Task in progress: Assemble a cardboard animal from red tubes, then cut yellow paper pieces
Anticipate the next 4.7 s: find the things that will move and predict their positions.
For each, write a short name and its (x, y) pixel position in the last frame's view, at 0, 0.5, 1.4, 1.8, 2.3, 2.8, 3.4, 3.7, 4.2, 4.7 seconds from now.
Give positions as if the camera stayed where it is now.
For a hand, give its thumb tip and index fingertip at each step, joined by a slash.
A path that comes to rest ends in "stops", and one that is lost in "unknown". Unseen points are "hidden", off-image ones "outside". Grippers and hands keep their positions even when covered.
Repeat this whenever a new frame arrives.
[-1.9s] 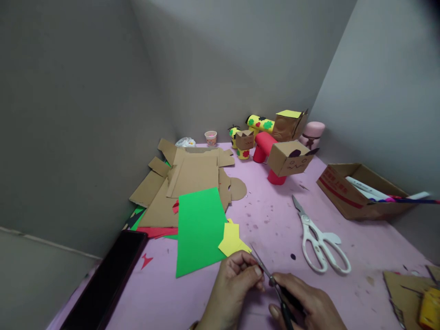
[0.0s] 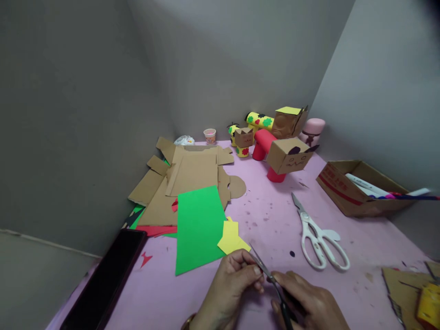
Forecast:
black-handled scissors: (276, 286) (277, 289) (278, 294) (283, 280) (294, 270) (295, 270) (301, 272) (298, 269) stops
small yellow paper piece: hidden hidden hidden (260, 272) (276, 275) (277, 278) (280, 278) (280, 277) (281, 279) (277, 277)
left hand: (264, 270)/(259, 273) (263, 275)/(260, 276) (250, 286)/(255, 280) (262, 276)/(258, 278) (278, 275)/(279, 285) (281, 277)/(279, 286) (276, 272)/(283, 278) (283, 281)/(286, 276) (282, 278)/(287, 280) (275, 273)/(275, 284)
right hand: (280, 301)/(265, 285) (281, 303)/(266, 287) (285, 311)/(267, 293) (273, 299)/(263, 279) (278, 274)/(276, 257) (275, 277)/(277, 261) (280, 277)/(283, 263) (283, 274)/(279, 261) (284, 276)/(280, 261) (280, 277)/(278, 260)

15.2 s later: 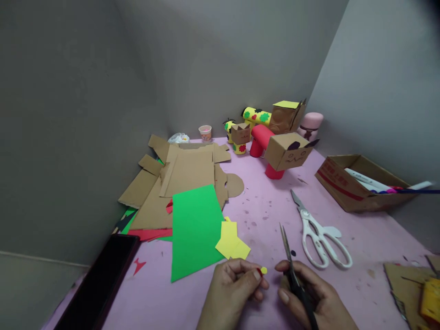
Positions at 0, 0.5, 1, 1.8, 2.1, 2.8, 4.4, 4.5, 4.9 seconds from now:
black-handled scissors: hidden (303, 275) (305, 272) (302, 270) (304, 270) (304, 275) hidden (273, 289) (274, 290)
small yellow paper piece: (264, 270) (281, 289) (283, 290) (283, 286) (283, 287) (283, 287) hidden hidden hidden
left hand: (268, 268)/(264, 279) (283, 286)/(274, 300) (277, 279)/(276, 298) (279, 289)/(285, 290) (276, 293)/(287, 293) (282, 287)/(281, 300) (264, 273)/(260, 282) stops

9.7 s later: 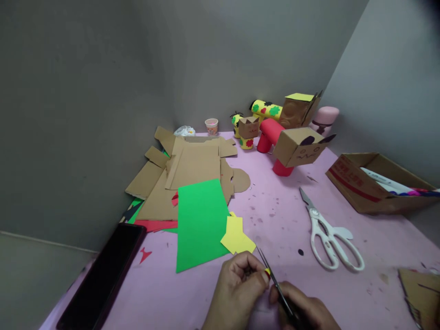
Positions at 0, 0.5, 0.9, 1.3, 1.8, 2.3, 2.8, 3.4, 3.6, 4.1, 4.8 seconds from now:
black-handled scissors: hidden hidden hidden (318, 284) (307, 275) (283, 287) (284, 288) stops
small yellow paper piece: (267, 271) (264, 268) (278, 287) (286, 290) (281, 280) hidden hidden (269, 269) (270, 269) (272, 270) hidden
left hand: (267, 276)/(265, 283) (262, 274)/(259, 278) (282, 293)/(275, 294) (288, 297)/(282, 300) (283, 282)/(274, 290) (272, 269)/(265, 274) (275, 272)/(269, 278) stops

